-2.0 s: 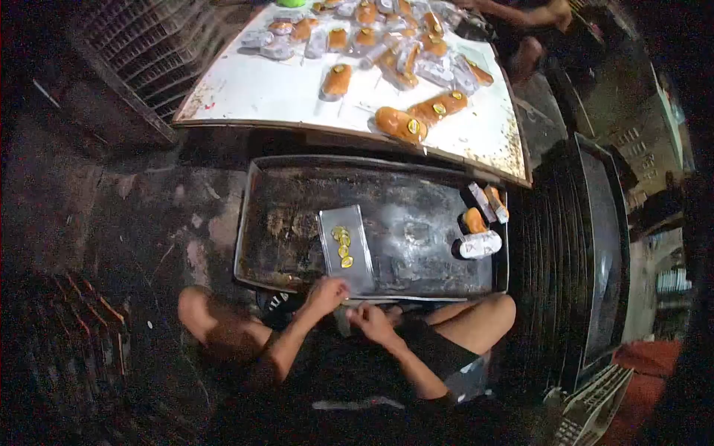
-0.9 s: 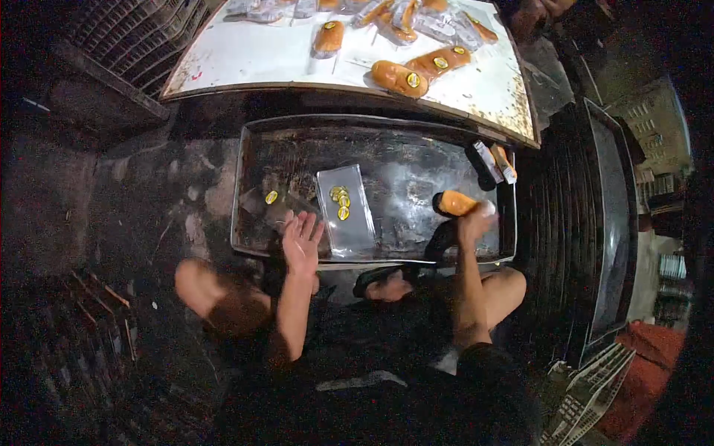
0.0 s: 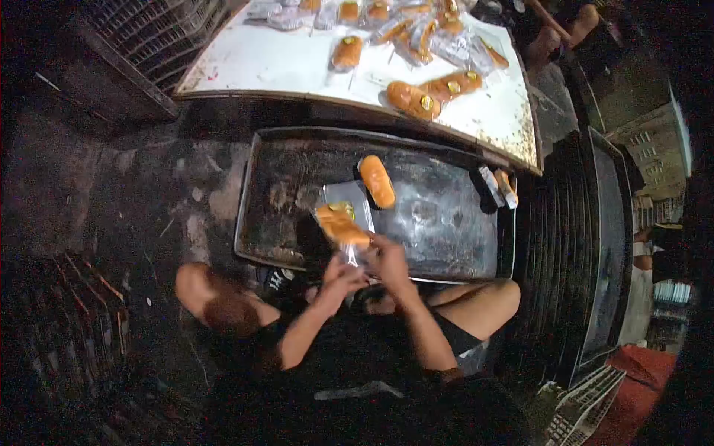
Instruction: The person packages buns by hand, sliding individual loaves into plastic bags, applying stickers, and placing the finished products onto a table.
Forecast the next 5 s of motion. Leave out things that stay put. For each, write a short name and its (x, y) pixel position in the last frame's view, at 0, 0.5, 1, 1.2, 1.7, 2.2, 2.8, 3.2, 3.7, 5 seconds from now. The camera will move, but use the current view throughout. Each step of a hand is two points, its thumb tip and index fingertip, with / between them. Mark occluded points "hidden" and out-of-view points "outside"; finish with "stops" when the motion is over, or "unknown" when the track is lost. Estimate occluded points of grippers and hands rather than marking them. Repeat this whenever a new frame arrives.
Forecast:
bun in white paper liner: (377, 181) (377, 181) (377, 181) (377, 181) (344, 216) (328, 250) (321, 265) (338, 280) (335, 267) (438, 54)
clear plastic bag with yellow sticker: hidden (343, 268) (353, 227) (320, 225) (237, 238) (279, 227) (285, 211) (296, 201) (312, 209) (439, 51)
left hand: (357, 268)/(356, 252) (345, 276)/(345, 271) (363, 263)/(366, 254) (310, 247)/(315, 237) (231, 237)/(232, 229) (296, 236)/(280, 218) (302, 244)/(290, 215) (323, 254)/(301, 206) (332, 270)/(318, 222) (369, 261)/(366, 256)
right hand: (370, 243)/(374, 231) (345, 293)/(348, 275) (379, 238)/(366, 233) (349, 240)/(331, 232) (351, 238)/(353, 218) (341, 276)/(340, 252) (334, 281)/(343, 253) (341, 272)/(343, 270) (334, 259)/(358, 236) (368, 260)/(363, 255)

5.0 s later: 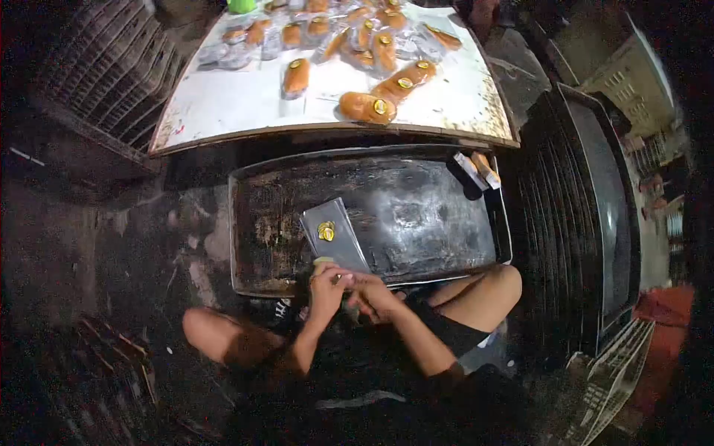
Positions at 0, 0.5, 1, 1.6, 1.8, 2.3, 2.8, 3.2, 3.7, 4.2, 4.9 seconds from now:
bun in white paper liner: (486, 169) (491, 172) (348, 251) (328, 262) (349, 255) (350, 286) (333, 292) (349, 244) hidden hidden hidden
bun in white paper liner: (470, 171) (463, 161) (425, 229) (425, 229) (425, 229) (425, 229) (425, 229) (425, 229) (425, 229) (425, 229) (391, 245)
clear plastic bag with yellow sticker: (330, 271) (291, 247) (267, 245) (270, 241) (278, 227) (262, 229) (290, 228) (342, 255) hidden hidden hidden
clear plastic bag with yellow sticker: hidden hidden hidden hidden hidden hidden hidden hidden (338, 269) (339, 259) (275, 240)
left hand: (352, 278)/(348, 273) (303, 259)/(306, 250) (287, 253)/(278, 245) (266, 258)/(278, 238) (262, 257)/(285, 230) (269, 258)/(280, 228) (304, 276)/(308, 249) (357, 301)/(352, 283) (340, 291)/(343, 287) (359, 286)/(353, 275) (280, 247)/(286, 242)
right hand: (352, 277)/(348, 272) (462, 165)/(472, 150) (364, 265)/(354, 253) (327, 292)/(330, 275) (331, 277)/(345, 239) (335, 275)/(343, 260) (323, 272)/(345, 245) (358, 231)/(357, 227) (351, 300)/(359, 301) (371, 252)/(356, 247) (390, 267)/(395, 235)

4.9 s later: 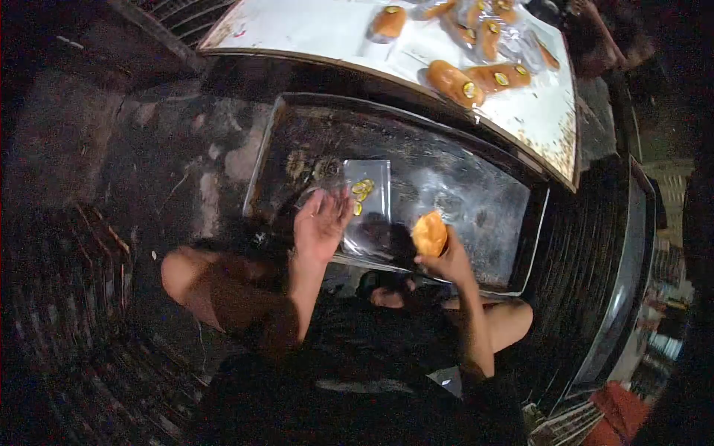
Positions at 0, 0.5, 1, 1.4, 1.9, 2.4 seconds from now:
bun in white paper liner: (430, 234) (366, 221) (546, 12) hidden hidden hidden
clear plastic bag with yellow sticker: (312, 184) (341, 183) (545, 12) hidden hidden hidden
bagged bun with yellow sticker: (455, 84) (455, 84) (455, 84) (459, 52) hidden hidden
bagged bun with yellow sticker: (489, 78) (489, 78) (489, 78) (499, 52) hidden hidden
left hand: (316, 194)/(324, 190) (356, 221)/(353, 206) (417, 213)/(398, 173) (428, 64)/(412, 24) (445, 23)/outside (322, 229)/(318, 224)
right hand: (421, 257)/(436, 225) (372, 254)/(410, 210) (469, 88)/(499, 61) (465, 65)/(493, 47) (470, 25)/(507, 23) (420, 143)/(439, 138)

